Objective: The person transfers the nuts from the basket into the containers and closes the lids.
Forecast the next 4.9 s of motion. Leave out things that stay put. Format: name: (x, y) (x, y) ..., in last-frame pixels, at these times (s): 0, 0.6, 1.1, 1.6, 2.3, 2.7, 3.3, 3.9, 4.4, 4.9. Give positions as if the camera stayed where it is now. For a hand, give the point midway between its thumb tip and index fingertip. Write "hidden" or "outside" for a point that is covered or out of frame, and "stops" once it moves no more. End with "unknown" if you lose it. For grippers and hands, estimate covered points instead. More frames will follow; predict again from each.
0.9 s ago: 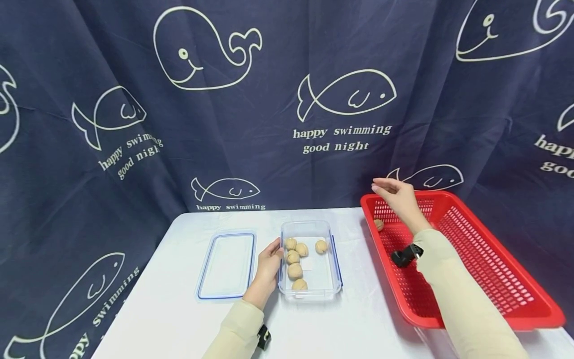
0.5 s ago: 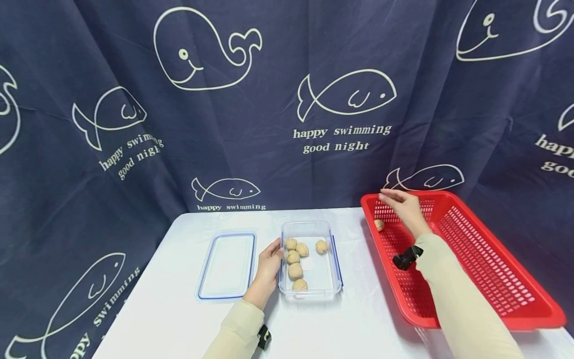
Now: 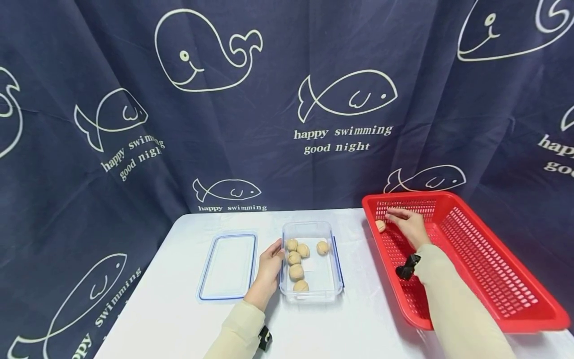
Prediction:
tan walnut: (380, 226) (380, 226) (380, 226) (380, 226) (383, 217) (383, 208) (375, 191) (348, 180) (327, 190) (311, 211)
right hand: (394, 212) (387, 223) (386, 226) (386, 225) (390, 216) (391, 206) (384, 191) (356, 180) (335, 190) (319, 211)

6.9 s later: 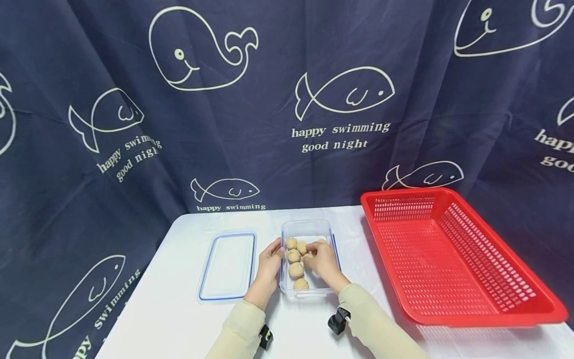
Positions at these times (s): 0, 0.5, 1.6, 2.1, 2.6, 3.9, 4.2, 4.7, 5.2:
clear lid with blue rim: (228, 266) (228, 266) (228, 266) (230, 267) (229, 267) (259, 222) (269, 212) (281, 198) (286, 209)
left hand: (287, 245) (285, 242) (225, 241) unknown
right hand: (310, 255) (303, 241) (252, 255) (254, 266) (253, 268) (291, 219) (304, 210) (321, 198) (328, 203)

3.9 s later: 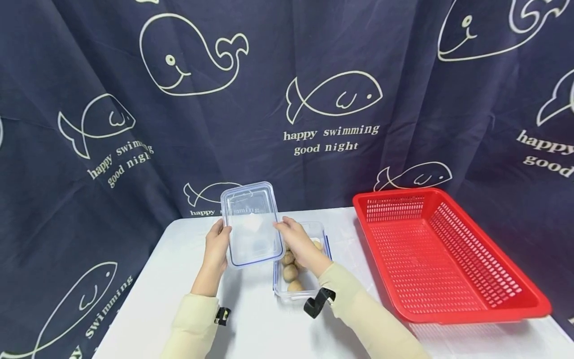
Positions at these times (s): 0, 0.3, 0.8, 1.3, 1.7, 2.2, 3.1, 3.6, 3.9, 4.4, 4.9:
clear lid with blue rim: (252, 224) (262, 214) (273, 201) (278, 211) (285, 217) (285, 233) (302, 253) stops
left hand: (228, 224) (237, 215) (245, 208) (251, 213) (259, 217) (263, 231) (280, 249) (280, 252) stops
right hand: (284, 222) (296, 212) (312, 200) (320, 204) (321, 211) (321, 220) (327, 239) (330, 244) (334, 249) stops

